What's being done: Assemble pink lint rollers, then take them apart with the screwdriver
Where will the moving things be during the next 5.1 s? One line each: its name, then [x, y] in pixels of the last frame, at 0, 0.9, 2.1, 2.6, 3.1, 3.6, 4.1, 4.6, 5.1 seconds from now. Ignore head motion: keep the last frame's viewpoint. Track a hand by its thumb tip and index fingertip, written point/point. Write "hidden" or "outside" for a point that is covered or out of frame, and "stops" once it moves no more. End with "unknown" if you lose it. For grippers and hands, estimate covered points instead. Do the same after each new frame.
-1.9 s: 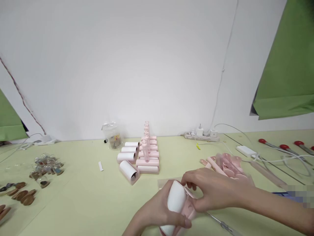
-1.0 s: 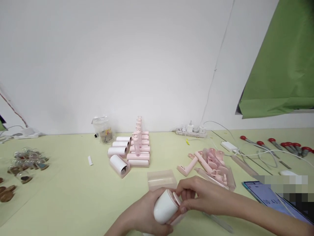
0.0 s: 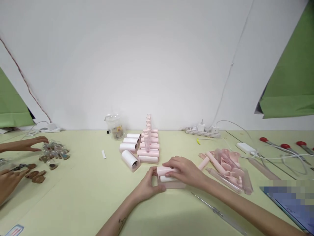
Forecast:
white lint roll: [169, 178] [171, 186] stops
pink roller frame: [168, 171] [171, 178] [171, 178] [171, 178] [171, 178] [173, 180] [172, 179] [164, 179] [172, 179]
translucent roller cover: [173, 185] [172, 190] stops
translucent pink handle tube: hidden hidden hidden hidden hidden [216, 164] [172, 172] [173, 169] [173, 168]
pink cap with hanging loop: hidden hidden [200, 170] [193, 185] stops
pink roller frame: [203, 163] [193, 166] [219, 185] [211, 183] [204, 182] stops
right hand: [166, 173]/[164, 168] [199, 166]/[190, 166] [201, 168]/[204, 175] [201, 167]/[202, 169] [214, 156]/[220, 164] [208, 166]/[208, 168] [174, 174]/[180, 175] [170, 177]/[170, 181] unknown

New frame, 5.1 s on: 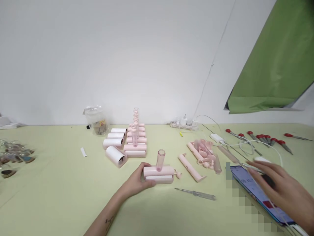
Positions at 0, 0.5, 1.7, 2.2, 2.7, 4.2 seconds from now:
pink cap with hanging loop: [177, 174] [177, 174] [177, 174] [177, 174] [177, 174] [160, 146]
black handheld device: [267, 180] outside hidden hidden [299, 200] hidden
left hand: [154, 183]/[151, 170] [154, 182]/[151, 168] [154, 181]/[151, 168] [154, 181]/[151, 167] [154, 180]/[151, 167] [170, 157]/[163, 165]

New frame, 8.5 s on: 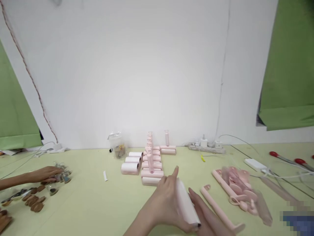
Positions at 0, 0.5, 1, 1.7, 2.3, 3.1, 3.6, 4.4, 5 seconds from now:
white lint roll: [187, 205] [201, 208] [205, 208] [195, 215] [193, 218] [192, 217] [180, 199] [192, 204] [158, 192]
translucent roller cover: [183, 210] [185, 208] [166, 198] stops
round pink roll end plug: hidden hidden [191, 203] [174, 182] [186, 199] [186, 203] [167, 190] [163, 204] [160, 213]
round pink roll end plug: hidden hidden [194, 215] [188, 231] hidden hidden hidden [187, 190] hidden
left hand: outside/[176, 169] [193, 223]/[193, 162] [171, 233]/[152, 197] [174, 185]/[173, 177] [181, 199]/[190, 197] [189, 213]/[193, 200] [172, 201]/[172, 187] unknown
right hand: [188, 188]/[174, 191] [196, 199]/[188, 186] [196, 191]/[186, 187] [191, 210]/[178, 213] [189, 218]/outside [187, 215]/outside [194, 196]/[185, 187] [192, 226]/[187, 185] [204, 193]/[202, 184]

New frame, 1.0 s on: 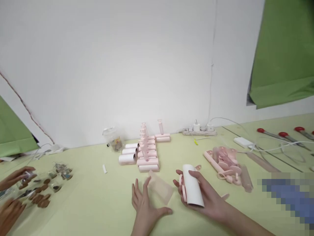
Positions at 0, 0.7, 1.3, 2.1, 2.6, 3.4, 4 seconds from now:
pink roller frame: [216, 194] [216, 194] [216, 194] [216, 194] [216, 194] [216, 194] [209, 187]
white lint roll: [193, 186] [183, 194] [182, 196] [180, 196] [170, 182] [181, 185] [150, 179]
round pink roll end plug: [182, 184] [165, 168] [176, 181] [176, 185] [158, 176] [155, 188] [153, 195]
round pink roll end plug: [184, 193] [178, 207] hidden hidden hidden [178, 173] hidden
left hand: [166, 210]/[148, 183] [165, 170]/[165, 163] [171, 182]/[180, 179] [177, 193]/[182, 181] [163, 185]/[161, 173] unknown
right hand: [186, 173]/[177, 171] [180, 189]/[170, 193] [179, 197]/[178, 216] [176, 195]/[177, 212] [184, 177]/[177, 170] [181, 202]/[179, 168] [194, 173]/[192, 166]

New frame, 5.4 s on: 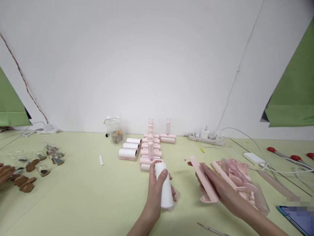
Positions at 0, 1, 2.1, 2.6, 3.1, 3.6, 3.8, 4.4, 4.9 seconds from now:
pink roller frame: hidden [179, 190] hidden [206, 233] [210, 181] [169, 190] [168, 194] [175, 192] [173, 194]
white lint roll: [164, 186] [168, 186] hidden [183, 229] [198, 185] [168, 200] [166, 203] [175, 202] [176, 203]
translucent roller cover: [175, 197] [175, 197] [175, 197] [175, 197] [168, 193] [173, 208] [170, 209] [177, 206] [175, 209]
round pink roll end plug: hidden hidden hidden [195, 220] [190, 167] hidden hidden hidden hidden
translucent pink handle tube: hidden hidden hidden hidden hidden hidden hidden [235, 167] [182, 187]
left hand: [165, 168]/[161, 163] [176, 176]/[163, 166] unknown

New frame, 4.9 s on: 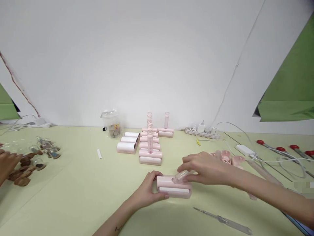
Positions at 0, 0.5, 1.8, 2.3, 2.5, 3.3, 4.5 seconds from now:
pink roller frame: [173, 182] [174, 185] [182, 188] [179, 190] [179, 189] [180, 188] [183, 191]
white lint roll: [174, 191] [174, 192] [180, 196] [177, 196] [176, 195] [176, 195] [179, 199]
translucent roller cover: [175, 195] [176, 197] [178, 200] [176, 201] [176, 200] [176, 200] [179, 204]
translucent pink handle tube: [181, 176] [174, 179] [178, 174] [176, 172] [178, 175] [178, 173] [179, 181]
pink cap with hanging loop: hidden hidden [215, 162] [179, 158] stops
left hand: [167, 196]/[163, 177] [168, 198]/[162, 181] [194, 168]/[183, 173] [185, 182]/[177, 176] [183, 179]/[179, 178] [186, 178]/[183, 177] [186, 167]/[183, 173]
right hand: [186, 175]/[183, 174] [175, 178]/[181, 178] [215, 168]/[216, 171] [177, 163]/[185, 165] [177, 163]/[185, 167] [176, 157]/[164, 165] [166, 162]/[155, 160]

